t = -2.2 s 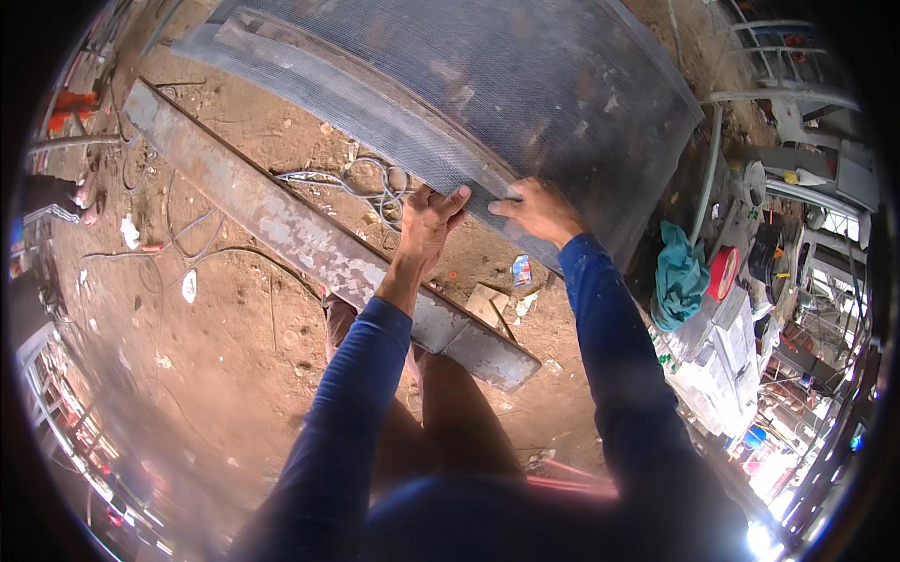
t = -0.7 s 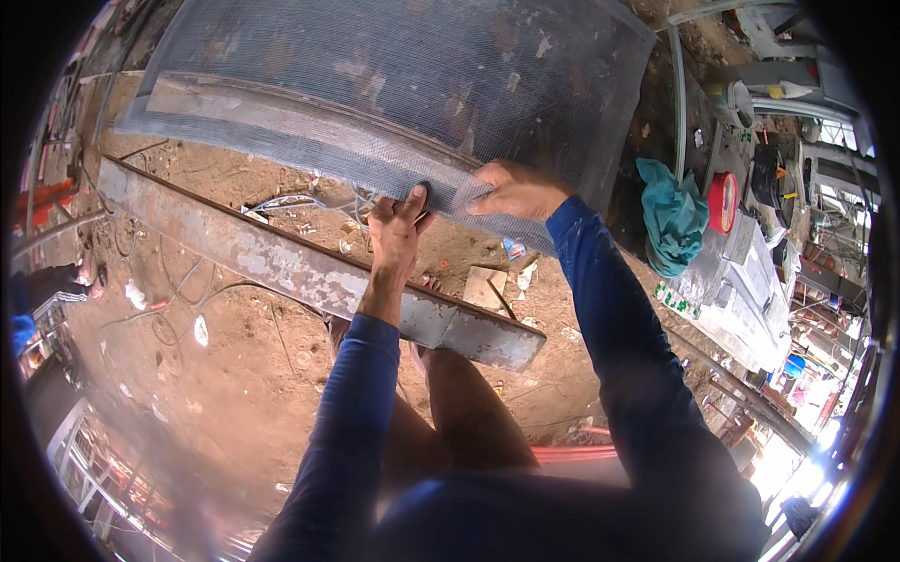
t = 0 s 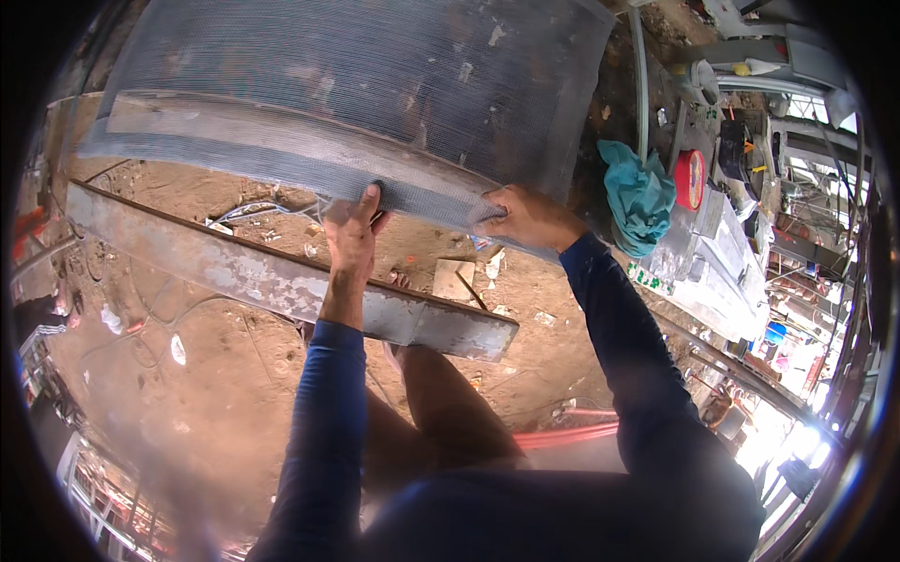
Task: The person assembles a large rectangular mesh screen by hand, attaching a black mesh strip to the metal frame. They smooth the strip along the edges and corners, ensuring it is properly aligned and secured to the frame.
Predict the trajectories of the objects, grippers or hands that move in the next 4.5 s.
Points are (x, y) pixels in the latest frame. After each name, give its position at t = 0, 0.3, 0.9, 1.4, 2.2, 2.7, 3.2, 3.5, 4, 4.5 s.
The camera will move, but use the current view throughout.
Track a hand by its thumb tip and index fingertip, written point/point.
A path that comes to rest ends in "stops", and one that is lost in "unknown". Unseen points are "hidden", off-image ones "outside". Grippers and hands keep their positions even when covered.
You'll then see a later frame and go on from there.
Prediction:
large rectangular mesh screen with metal edging: (366, 87) (368, 85) (371, 88) (375, 89) (367, 92) (369, 96) (370, 97) (371, 91) (378, 88) (401, 79)
left hand: (372, 187)/(369, 190) (371, 186)/(369, 191) (369, 186)/(366, 198) (368, 188)/(368, 193) (367, 184)/(369, 191) (427, 192)/(415, 214) (442, 206)/(431, 214) (459, 212)/(450, 217) (480, 220)/(466, 231) (489, 231)/(484, 232)
right hand: (470, 230)/(475, 213) (482, 230)/(481, 211) (510, 243)/(507, 222) (513, 243)/(511, 219) (506, 237)/(514, 219) (505, 238)/(514, 219) (506, 234)/(518, 213) (504, 235)/(510, 209) (505, 234)/(516, 213) (517, 239)/(534, 216)

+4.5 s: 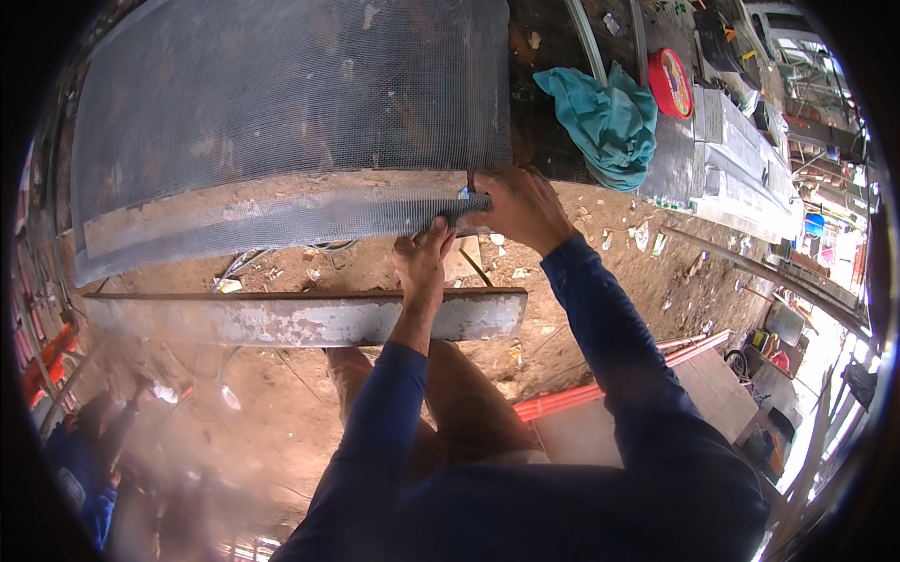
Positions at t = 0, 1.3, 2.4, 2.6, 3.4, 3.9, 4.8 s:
large rectangular mesh screen with metal edging: (288, 110) (305, 83) (311, 73) (304, 78) (281, 92) (220, 95) (232, 67)
left hand: (439, 218)/(438, 219) (432, 220)/(425, 217) (435, 217)/(428, 215) (432, 217)/(423, 214) (404, 222)/(396, 219) (253, 254)/(260, 246) (120, 253)/(124, 259)
right hand: (467, 218)/(480, 187) (462, 220)/(452, 229) (490, 217)/(472, 229) (491, 218)/(477, 231) (514, 219)/(502, 231) (495, 222)/(494, 230) (499, 216)/(497, 218)

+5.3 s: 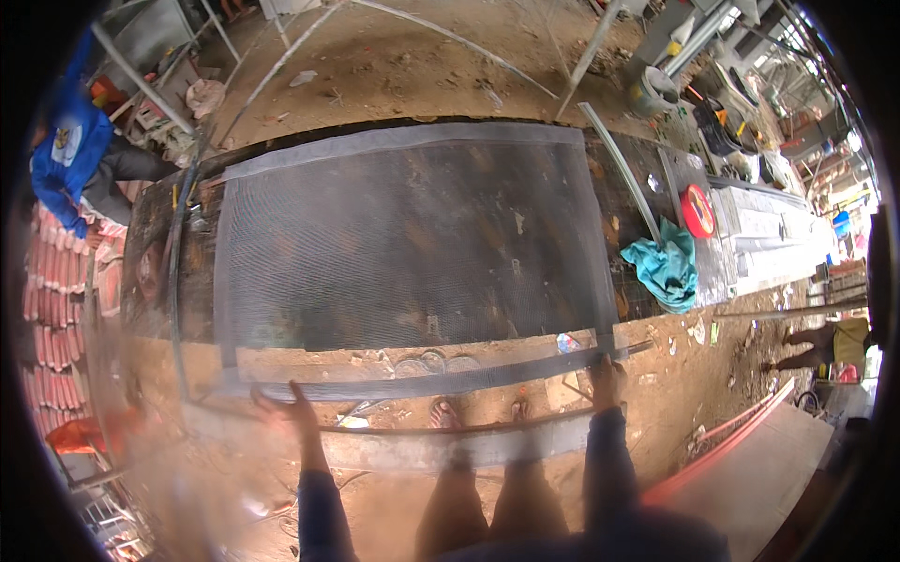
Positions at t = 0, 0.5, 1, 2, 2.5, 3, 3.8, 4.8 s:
large rectangular mesh screen with metal edging: (408, 253) (405, 248) (420, 268) (405, 248) (390, 242) (385, 248) (358, 278) (438, 259)
left hand: (290, 382)/(252, 384) (422, 403)/(426, 367) (417, 403)/(433, 373) (449, 406)/(457, 363) (443, 388)/(460, 360) (449, 393)/(461, 364) (463, 396)/(466, 362) (530, 501)/(521, 494)
right hand: (600, 357)/(599, 358) (592, 352)/(585, 356) (594, 352)/(585, 366) (507, 389)/(499, 348) (465, 120)/(469, 114) (460, 129)/(462, 123) (541, 370)/(543, 341) (652, 453)/(653, 440)

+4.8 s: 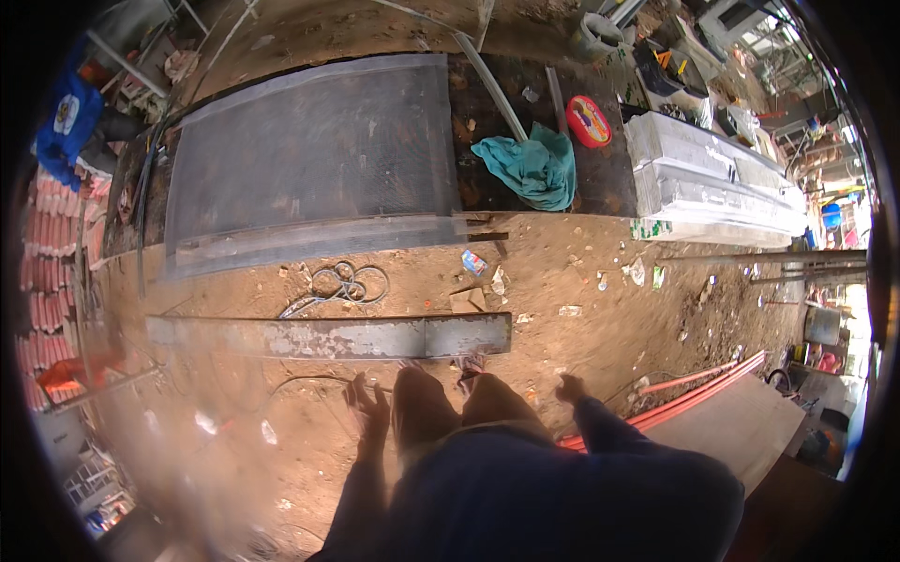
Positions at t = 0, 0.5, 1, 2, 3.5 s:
large rectangular mesh screen with metal edging: (316, 157) (316, 157) (316, 157) (381, 165) (384, 172)
left hand: (376, 387)/(363, 373) (464, 282)/(457, 258) (457, 270)/(444, 253) (470, 267)/(460, 246) (457, 250)/(443, 240)
right hand: (554, 387)/(559, 374) (586, 332)/(588, 322) (506, 98)/(499, 97) (423, 52)/(424, 51) (452, 213)/(445, 220)

